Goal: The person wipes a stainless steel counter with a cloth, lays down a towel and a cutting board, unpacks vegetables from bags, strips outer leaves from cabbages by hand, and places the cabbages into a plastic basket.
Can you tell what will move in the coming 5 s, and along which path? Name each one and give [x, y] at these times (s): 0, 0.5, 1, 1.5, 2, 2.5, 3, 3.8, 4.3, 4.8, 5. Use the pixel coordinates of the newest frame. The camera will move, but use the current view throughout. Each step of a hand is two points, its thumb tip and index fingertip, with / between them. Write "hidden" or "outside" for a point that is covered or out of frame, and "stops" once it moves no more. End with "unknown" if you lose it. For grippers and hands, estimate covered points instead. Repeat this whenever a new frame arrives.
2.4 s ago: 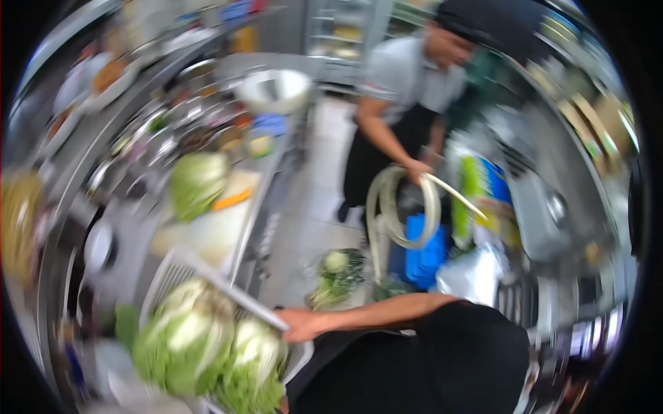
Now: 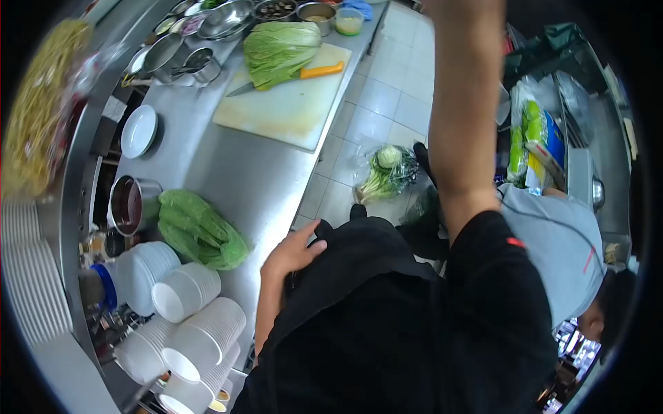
round pale green cabbage: [388, 157] [388, 157] [388, 157] [388, 157] [390, 158] [366, 163] [314, 151] [304, 144] hidden hidden hidden
clear plastic bag of green onions: [384, 176] [384, 176] [384, 176] [384, 176] [384, 176] [384, 176] [384, 176] [386, 174] [382, 181] [424, 159] [429, 128]
left hand: [323, 243]/[315, 219] [322, 202]/[312, 182] [377, 188]/[370, 172] [386, 160]/[375, 156] [386, 148]/[382, 148] [350, 167]/[355, 171] [303, 159]/[307, 161] [332, 168]/[319, 165] [374, 175]/[370, 175] [424, 169]/[420, 161] [435, 156]/[429, 151]
right hand: outside [399, 225]/[400, 227] [411, 200]/[412, 201] [395, 180]/[398, 177] [400, 157]/[400, 159] [364, 166]/[369, 155] [316, 175]/[313, 164] [373, 179]/[371, 179] [394, 185]/[398, 190] [418, 166]/[416, 169] [439, 147]/[435, 149]

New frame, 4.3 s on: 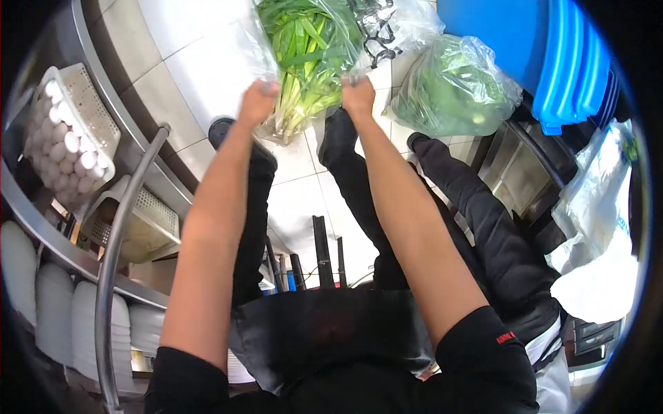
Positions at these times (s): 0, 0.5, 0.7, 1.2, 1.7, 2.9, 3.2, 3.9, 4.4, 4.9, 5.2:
clear plastic bag of green onions: [309, 57] [454, 243] hidden hidden outside [194, 412] [194, 412] [194, 412] [194, 412] [194, 412] hidden
left hand: [275, 86]/[267, 85] outside outside unknown
right hand: [340, 78]/[356, 79] [368, 398]/[365, 388] unknown

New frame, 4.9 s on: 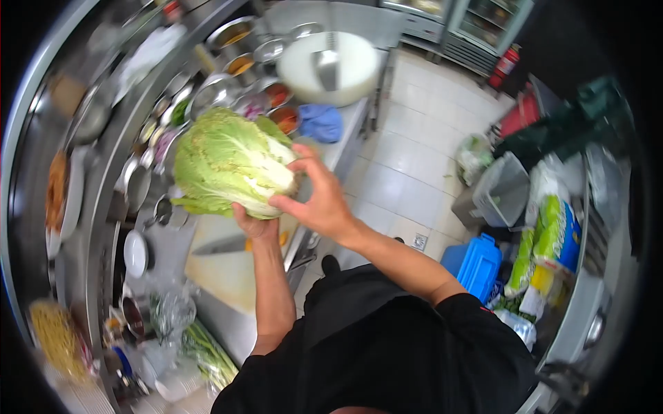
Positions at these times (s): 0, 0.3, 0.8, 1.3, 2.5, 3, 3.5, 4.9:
large napa cabbage: [234, 164] [364, 109] [452, 96] [525, 74] [538, 107] [541, 96] [534, 90] [521, 88]
torn cabbage leaf: hidden [435, 106] [529, 166] hidden hidden hidden hidden hidden
left hand: [234, 202]/[241, 166] [377, 138]/[373, 111] [458, 97]/[465, 93] [511, 68]/[523, 77] [535, 104]/[535, 111] [540, 102]/[535, 102] [538, 98]/[532, 95] [522, 90]/[535, 99]
right hand: [280, 197]/[296, 163] [433, 146]/[434, 133] [523, 175]/[529, 177] [557, 97]/[550, 96] [545, 121]/[555, 129] [546, 109]/[560, 116] [549, 117]/[554, 118] [542, 151]/[543, 156]

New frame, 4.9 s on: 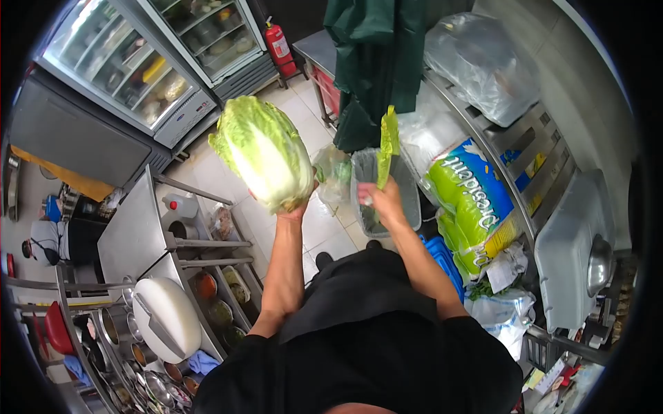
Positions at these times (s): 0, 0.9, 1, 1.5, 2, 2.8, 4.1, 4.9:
large napa cabbage: [263, 153] [274, 164] [277, 167] [258, 167] [278, 162] [302, 180] [254, 181] [287, 184]
torn cabbage leaf: hidden [322, 175] [341, 183] [378, 185] hidden hidden hidden hidden
left hand: [259, 176]/[286, 151] [271, 190]/[287, 164] [268, 192]/[284, 164] [253, 187]/[280, 159] [258, 197]/[287, 162] [278, 197]/[301, 176] [262, 192]/[286, 177] [270, 203]/[292, 186]
right hand: [365, 183]/[375, 178] [307, 198]/[323, 171] [315, 198]/[324, 176] [353, 199]/[366, 180] [317, 194]/[320, 183] [326, 215]/[335, 191] [367, 195]/[379, 191] [299, 225]/[311, 180]

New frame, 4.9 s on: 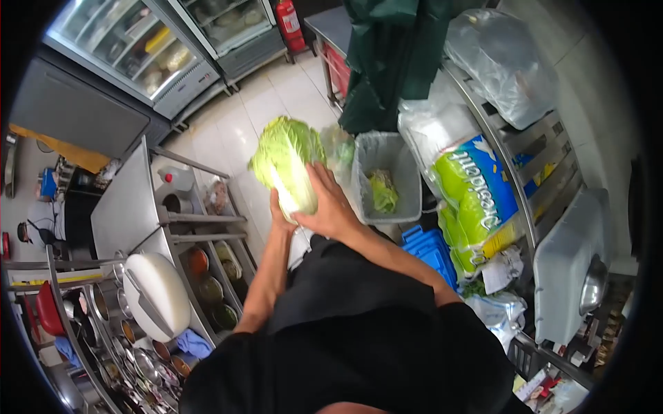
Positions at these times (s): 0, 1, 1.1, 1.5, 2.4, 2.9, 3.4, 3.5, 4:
large napa cabbage: [288, 164] [271, 157] [271, 159] [244, 188] outside outside outside outside outside
pale green cabbage leaf: hidden hidden hidden [336, 130] [254, 347] outside stops
left hand: [269, 182]/[293, 166] [256, 186]/[275, 159] [255, 188]/[274, 161] [226, 216]/[246, 180] outside outside outside outside outside
right hand: [299, 210]/[315, 162] [281, 203]/[299, 177] [283, 200]/[299, 176] [309, 196]/[306, 173] [269, 361]/[260, 358] outside outside outside outside

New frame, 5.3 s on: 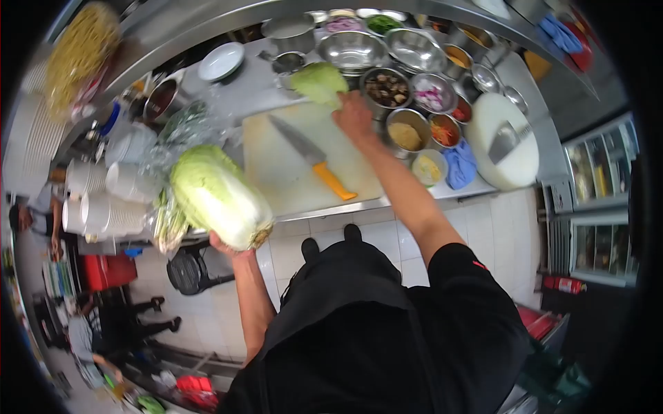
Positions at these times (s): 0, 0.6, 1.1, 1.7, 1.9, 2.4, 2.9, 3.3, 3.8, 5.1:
large napa cabbage: [221, 197] [213, 155] [229, 157] [218, 236] [223, 228] [282, 218] [505, 227] [538, 239] [577, 226] [581, 165]
pale green cabbage leaf: [319, 84] [309, 99] [309, 99] [322, 87] [321, 90] [343, 88] [508, 269] [536, 295] [575, 259] hidden
left hand: [211, 230]/[217, 199] [206, 195]/[226, 156] [220, 190]/[239, 153] [214, 244]/[235, 223] [220, 234]/[239, 217] [278, 225]/[305, 207] [499, 233]/[507, 231] [540, 231]/[539, 242] [577, 217]/[575, 222] [581, 181]/[581, 165]
right hand: [341, 109]/[343, 92] [238, 183]/[254, 135] [247, 190]/[267, 143] [342, 100]/[339, 90] [338, 100]/[337, 90] [352, 119]/[355, 111] [482, 283]/[479, 276] [514, 297]/[515, 294] [563, 271]/[563, 269] [557, 248]/[555, 248]

